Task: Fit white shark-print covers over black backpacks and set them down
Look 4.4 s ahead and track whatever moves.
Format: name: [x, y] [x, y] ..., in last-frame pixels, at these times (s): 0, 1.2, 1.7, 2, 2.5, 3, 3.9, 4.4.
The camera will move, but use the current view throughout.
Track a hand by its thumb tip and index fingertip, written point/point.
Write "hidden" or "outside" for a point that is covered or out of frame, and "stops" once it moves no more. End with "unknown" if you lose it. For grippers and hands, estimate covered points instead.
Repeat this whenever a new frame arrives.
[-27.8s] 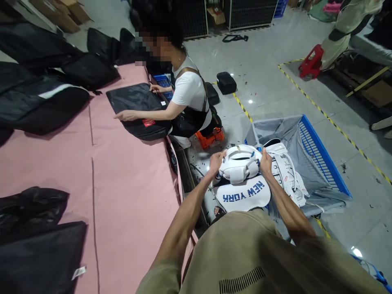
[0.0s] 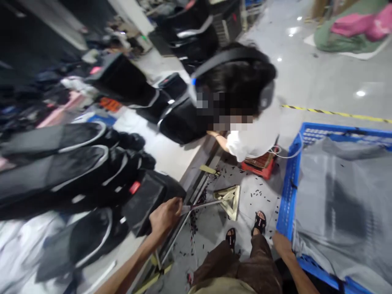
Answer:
inside-out backpack with black lining and red label: [150, 201] [150, 205] [148, 232] [119, 233] [74, 234] [77, 229] [81, 232] [107, 227]
metal pole stand with padded tip: [205, 204] [200, 222] [202, 215] stops
left hand: [178, 203]/[180, 203] [149, 217]/[144, 214] [141, 250]/[135, 247] [119, 254]/[117, 253] [62, 263]/[75, 253] [79, 253]/[89, 236] [93, 247]/[88, 237] [104, 233]/[114, 228]
right hand: [269, 235]/[267, 234] [184, 228]/[200, 211] [175, 227]/[188, 224] unknown

